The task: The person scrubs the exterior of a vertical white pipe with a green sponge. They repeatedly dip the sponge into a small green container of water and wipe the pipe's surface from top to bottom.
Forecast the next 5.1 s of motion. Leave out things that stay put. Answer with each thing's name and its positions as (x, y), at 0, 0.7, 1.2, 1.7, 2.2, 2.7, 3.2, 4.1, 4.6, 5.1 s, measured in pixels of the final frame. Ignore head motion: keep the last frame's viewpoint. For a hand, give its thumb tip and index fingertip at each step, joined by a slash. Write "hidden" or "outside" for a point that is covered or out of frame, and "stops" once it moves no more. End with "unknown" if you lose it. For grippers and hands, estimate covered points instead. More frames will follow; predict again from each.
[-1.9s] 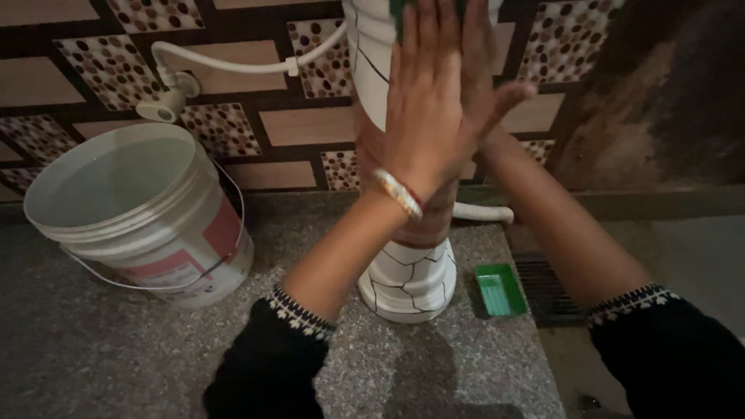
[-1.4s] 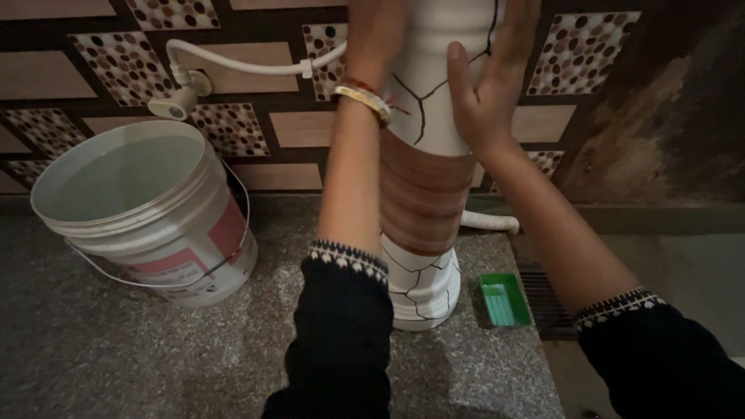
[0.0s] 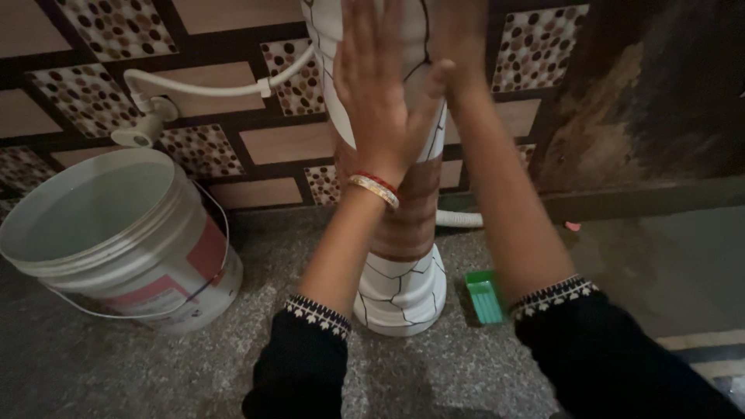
green scouring sponge: hidden hidden hidden hidden hidden (409, 91) hidden hidden hidden (374, 71)
left hand: (443, 70)/(386, 7) (430, 92)/(384, 34) (328, 84)/(323, 43) (253, 77)/(270, 52) (315, 73)/(311, 47) (332, 59)/(318, 30) (399, 72)/(314, 45) (398, 76)/(320, 51) (370, 88)/(323, 50) (310, 116)/(295, 62)
right hand: (425, 25)/outside (459, 78)/(432, 88) (394, 104)/(418, 52) unknown

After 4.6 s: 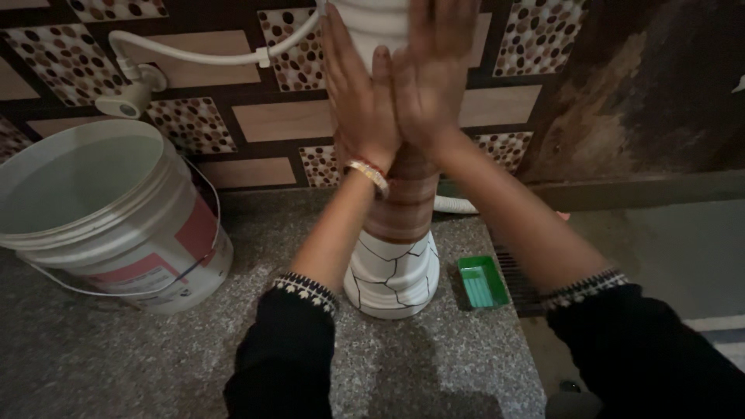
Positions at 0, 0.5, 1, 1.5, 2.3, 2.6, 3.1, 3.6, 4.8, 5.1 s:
green scouring sponge: hidden (384, 40) (361, 24) (351, 72) (326, 95) (362, 68) (388, 65) (381, 89) hidden hidden
left hand: (381, 56)/(331, 15) (320, 82)/(302, 27) (395, 40)/outside (406, 94)/(326, 50) (352, 95)/(321, 79) (431, 110)/(339, 51) (446, 172)/(403, 51) (338, 80)/(373, 51) (416, 70)/(366, 20) (426, 71)/(361, 18)
right hand: (404, 48)/outside (362, 116)/(335, 74) (410, 52)/outside (424, 46)/outside (421, 47)/outside (426, 54)/outside (440, 66)/(437, 20) (360, 90)/(379, 13) (440, 43)/outside (456, 113)/(430, 102)

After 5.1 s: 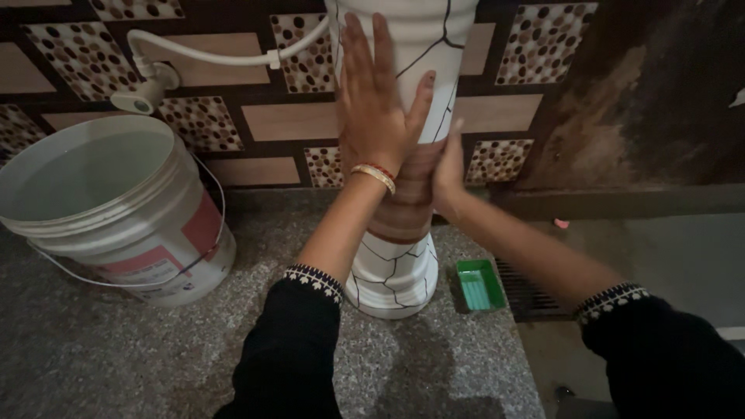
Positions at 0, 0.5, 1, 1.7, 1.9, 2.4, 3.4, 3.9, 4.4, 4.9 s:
green scouring sponge: hidden (465, 70) (447, 66) (416, 58) (404, 75) (385, 105) (445, 121) (429, 206) (437, 160) (446, 107)
left hand: (433, 77)/(372, 24) (433, 78)/(375, 26) (408, 91)/(374, 30) (307, 56)/(345, 16) (298, 43)/(341, 9) (319, 43)/(350, 31) (392, 82)/(345, 41) (415, 113)/(352, 78) stops
right hand: (461, 120)/(437, 108) (494, 12)/(444, 5) (419, 113)/(450, 50) (365, 114)/(365, 54) (356, 215)/(366, 191) (354, 103)/(337, 66) (399, 184)/(392, 145) (455, 164)/(446, 149) (449, 108)/(414, 115) (443, 84)/(477, 36)

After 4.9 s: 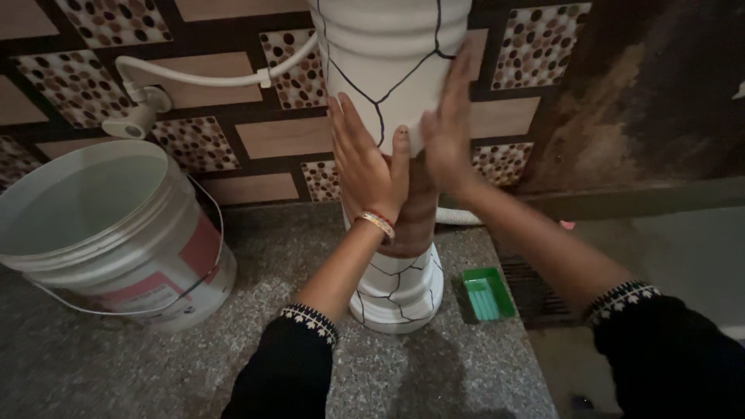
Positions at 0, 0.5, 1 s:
green scouring sponge: (437, 119) (444, 56) (448, 69)
right hand: (430, 99)/(462, 50) (470, 6)/outside (481, 13)/outside

